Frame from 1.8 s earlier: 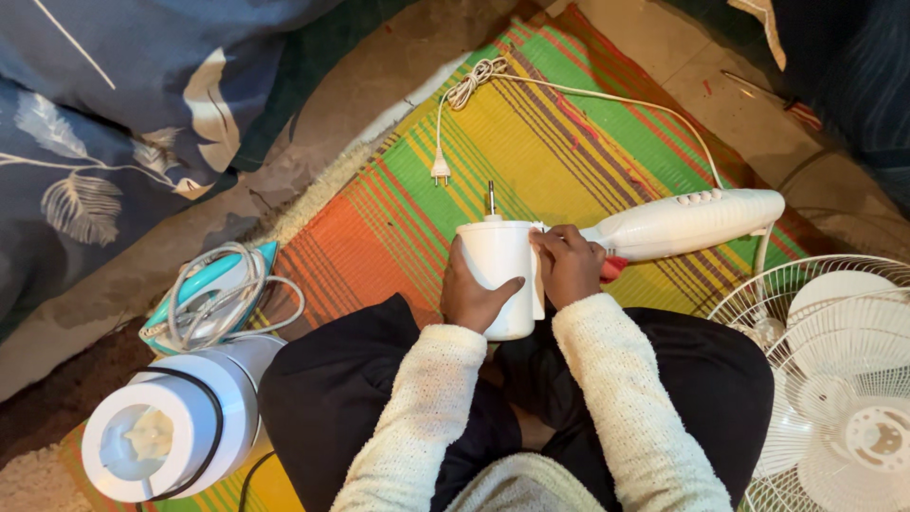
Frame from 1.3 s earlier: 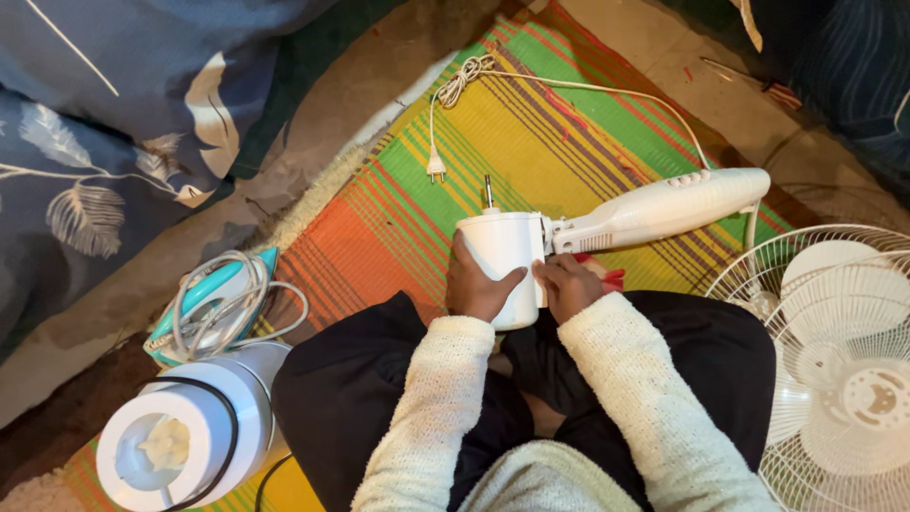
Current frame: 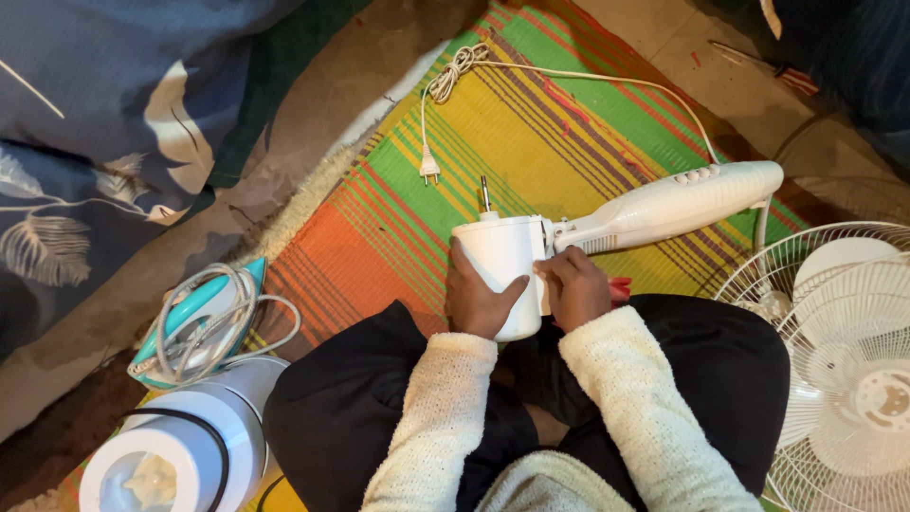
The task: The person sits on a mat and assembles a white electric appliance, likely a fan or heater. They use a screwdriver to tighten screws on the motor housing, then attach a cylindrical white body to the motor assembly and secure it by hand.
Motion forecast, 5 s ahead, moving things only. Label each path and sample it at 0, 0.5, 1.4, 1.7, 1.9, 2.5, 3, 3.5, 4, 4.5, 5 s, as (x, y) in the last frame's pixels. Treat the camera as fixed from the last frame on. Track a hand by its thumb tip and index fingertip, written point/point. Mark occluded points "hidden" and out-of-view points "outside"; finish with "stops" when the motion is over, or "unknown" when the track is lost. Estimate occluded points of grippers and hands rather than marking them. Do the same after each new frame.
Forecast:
white fan motor housing with stand: (503, 259) (500, 257) (495, 249) (494, 255) (492, 261) (494, 260) (494, 258) (493, 253) (492, 259) (488, 259) (483, 250)
red patterned cloth: (617, 289) (611, 260) (606, 284) (600, 295) (583, 295) (576, 293) (580, 290) (541, 313) (545, 289) (589, 257) (584, 262)
left hand: (525, 282)/(450, 237) (523, 278)/(451, 231) (512, 271)/(446, 228) (517, 282)/(445, 229) (512, 332)/(462, 255) (490, 326)/(450, 282) (487, 329)/(453, 269) (483, 323)/(450, 272) (475, 305)/(453, 275) (471, 301)/(450, 275) (492, 307)/(453, 268)
right hand: (544, 271)/(539, 266) (538, 230)/(536, 223) (539, 262)/(530, 251) (538, 293)/(532, 287) (540, 322)/(533, 317) (526, 328)/(521, 327) (529, 325)/(519, 320) (528, 282)/(514, 275) (529, 223)/(524, 218) (522, 234)/(512, 220) (512, 252)/(502, 241)

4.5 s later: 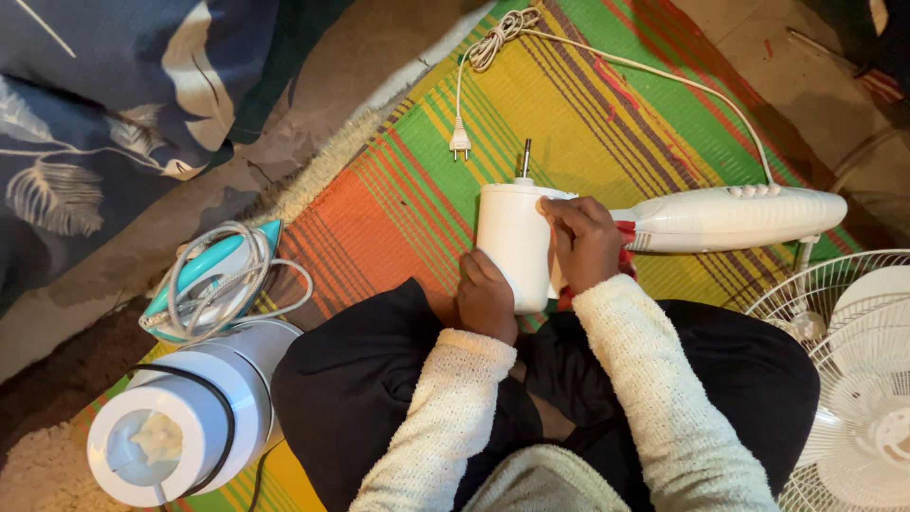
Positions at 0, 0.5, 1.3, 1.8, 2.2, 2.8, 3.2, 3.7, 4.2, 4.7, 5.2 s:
white fan motor housing with stand: (513, 239) (509, 230) (515, 222) (515, 221) (514, 218) (509, 228) (511, 232) (510, 223) stops
red patterned cloth: (623, 250) (617, 255) (598, 277) (591, 293) (602, 284) (612, 260) (614, 254) (610, 248) (586, 229) (572, 266) (603, 284)
left hand: (490, 280)/(472, 251) (511, 289)/(476, 244) (496, 292)/(473, 244) (495, 276)/(470, 239) (499, 295)/(471, 242) (486, 265)/(467, 237) (495, 281)/(473, 238) (494, 277)/(474, 232) (495, 272)/(475, 227) (513, 283)/(497, 246) (540, 309)/(525, 273)
right hand: (554, 218)/(546, 202) (541, 236)/(532, 223) (520, 277)/(509, 269) (513, 299)/(504, 292) (518, 262)/(508, 257) (534, 225)/(526, 213) (544, 201)/(541, 188) (548, 206)/(553, 190) (544, 248)/(533, 211) (535, 296)/(520, 275) (532, 283)/(521, 261)

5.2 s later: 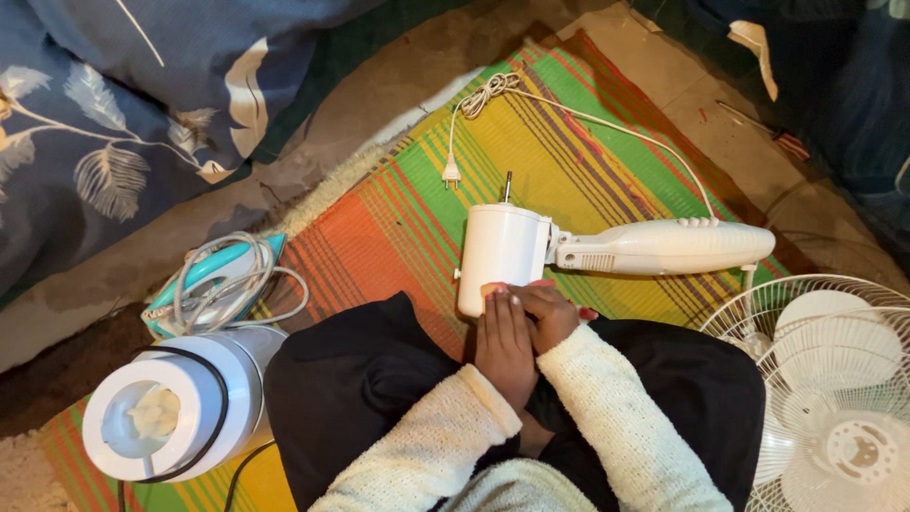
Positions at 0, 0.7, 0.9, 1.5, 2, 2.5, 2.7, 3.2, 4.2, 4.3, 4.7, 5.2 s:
white fan motor housing with stand: (503, 255) (516, 241) (504, 245) (519, 244) (516, 240) (515, 239) (516, 236) (515, 244) (510, 244) (512, 243) (512, 242) (502, 256)
red patterned cloth: (580, 311) (541, 277) (549, 261) (534, 250) (522, 237) (519, 240) (514, 246) (493, 275) (475, 283) (475, 280) (483, 237) (515, 213)
left hand: (524, 335)/(511, 300) (531, 288)/(511, 250) (544, 289)/(542, 248) (519, 280)/(523, 221) (515, 285)/(509, 219) (509, 292)/(501, 225) (509, 303)/(496, 231) (500, 333)/(475, 265) (529, 307)/(464, 285) (528, 304)/(464, 291) (544, 318)/(469, 293) (532, 316)/(470, 284)
right hand: (516, 311)/(507, 290) (544, 286)/(548, 262) (549, 263)/(555, 247) (529, 281)/(534, 247) (523, 275)/(521, 243) (523, 281)/(515, 249) (522, 284)/(511, 255) (515, 311)/(492, 285) (494, 317)/(473, 298) (485, 314)/(474, 296) (486, 258)/(482, 244) (524, 229)/(523, 213)

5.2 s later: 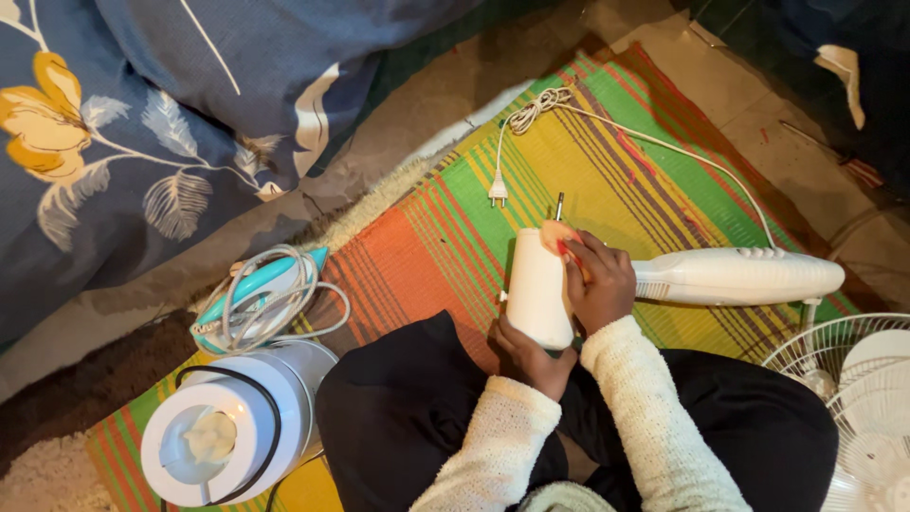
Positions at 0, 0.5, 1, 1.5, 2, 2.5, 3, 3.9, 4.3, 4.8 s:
red patterned cloth: (560, 242) (589, 255) (582, 306) (574, 331) (584, 297) (591, 270) (577, 318) (601, 354) (570, 297) (577, 312)
left hand: (571, 346)/(506, 310) (572, 344)/(502, 306) (546, 331)/(500, 299) (517, 315)/(521, 294) (548, 322)/(507, 302) (510, 314)/(510, 303) (502, 306)/(517, 296) (502, 307)/(517, 297) (512, 305)/(521, 310) (514, 307)/(520, 304)
right hand: (569, 259)/(568, 243) (586, 275)/(592, 260) (571, 328)/(584, 316) (572, 347)/(575, 325) (583, 311)/(584, 287) (592, 280)/(587, 262) (577, 332)/(573, 307) (532, 352)/(526, 326) (568, 321)/(565, 298) (570, 333)/(574, 309)

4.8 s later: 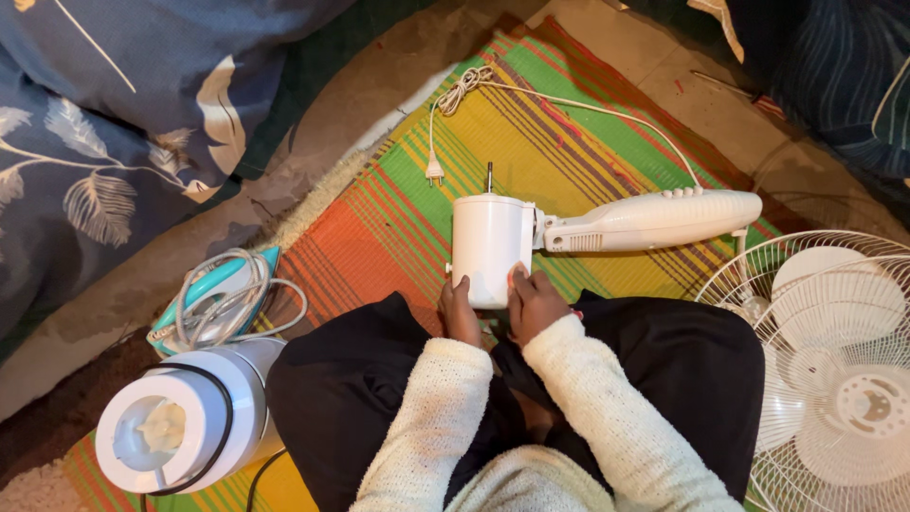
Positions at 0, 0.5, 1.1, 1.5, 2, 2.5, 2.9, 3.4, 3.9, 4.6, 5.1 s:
red patterned cloth: (518, 273) (546, 305) (505, 247) (517, 268) (561, 313) (554, 294) (524, 242) (521, 274) (521, 279) (524, 230) (522, 231)
left hand: (463, 279)/(472, 277) (467, 279)/(472, 278) (467, 278)/(469, 274) (471, 278)/(465, 274) (472, 280)/(458, 275) (471, 281)/(457, 274) (472, 279)/(458, 276) (477, 279)/(458, 272) (495, 291)/(450, 277) stops
right hand: (512, 294)/(514, 271) (482, 308)/(473, 288) (504, 265)/(499, 243) (512, 286)/(515, 262) (497, 314)/(493, 284) (486, 279)/(481, 255) (522, 250)/(523, 229) (518, 286)/(519, 265) (520, 289)/(517, 278) (523, 238)/(523, 222) (522, 241)/(521, 223)

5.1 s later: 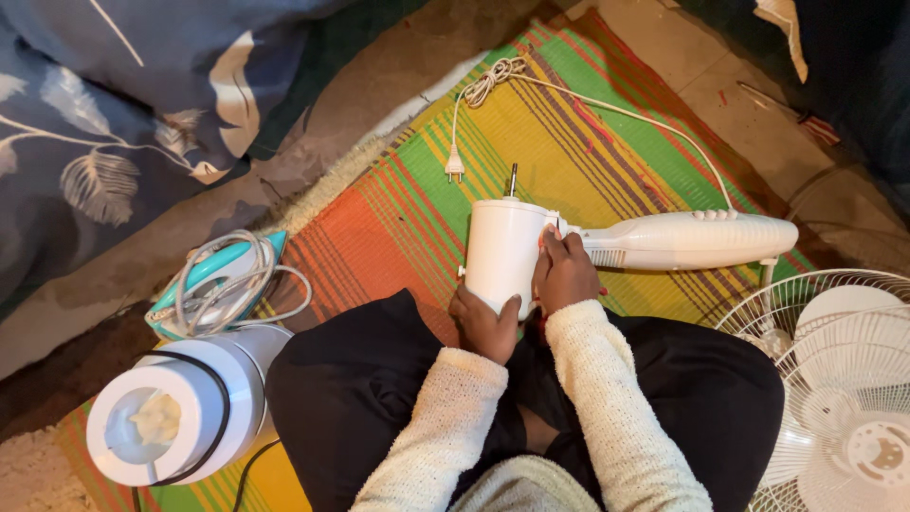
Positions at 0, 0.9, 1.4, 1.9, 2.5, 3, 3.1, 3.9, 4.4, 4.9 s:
white fan motor housing with stand: (506, 255) (509, 250) (511, 250) (511, 254) (509, 253) (508, 251) (508, 251) (484, 249) (467, 249) (473, 254)
red patterned cloth: (546, 239) (607, 334) (610, 329) (548, 267) (542, 318) (537, 327) (536, 330) (524, 326) (502, 338) (512, 300)
left hand: (516, 301)/(465, 280) (515, 297)/(465, 276) (516, 299)/(468, 277) (518, 303)/(473, 279) (519, 301)/(466, 279) (521, 297)/(468, 275) (520, 298)/(469, 274) (492, 301)/(445, 267) (480, 309)/(435, 276) (485, 319)/(429, 281)
right hand: (545, 250)/(546, 231) (539, 326)/(544, 290) (537, 307)/(539, 303) (543, 275)/(542, 267) (550, 244)/(549, 228) (544, 259)/(547, 237) (544, 266)/(549, 240) (518, 282)/(518, 247) (501, 278)/(501, 248) (507, 337)/(506, 291)

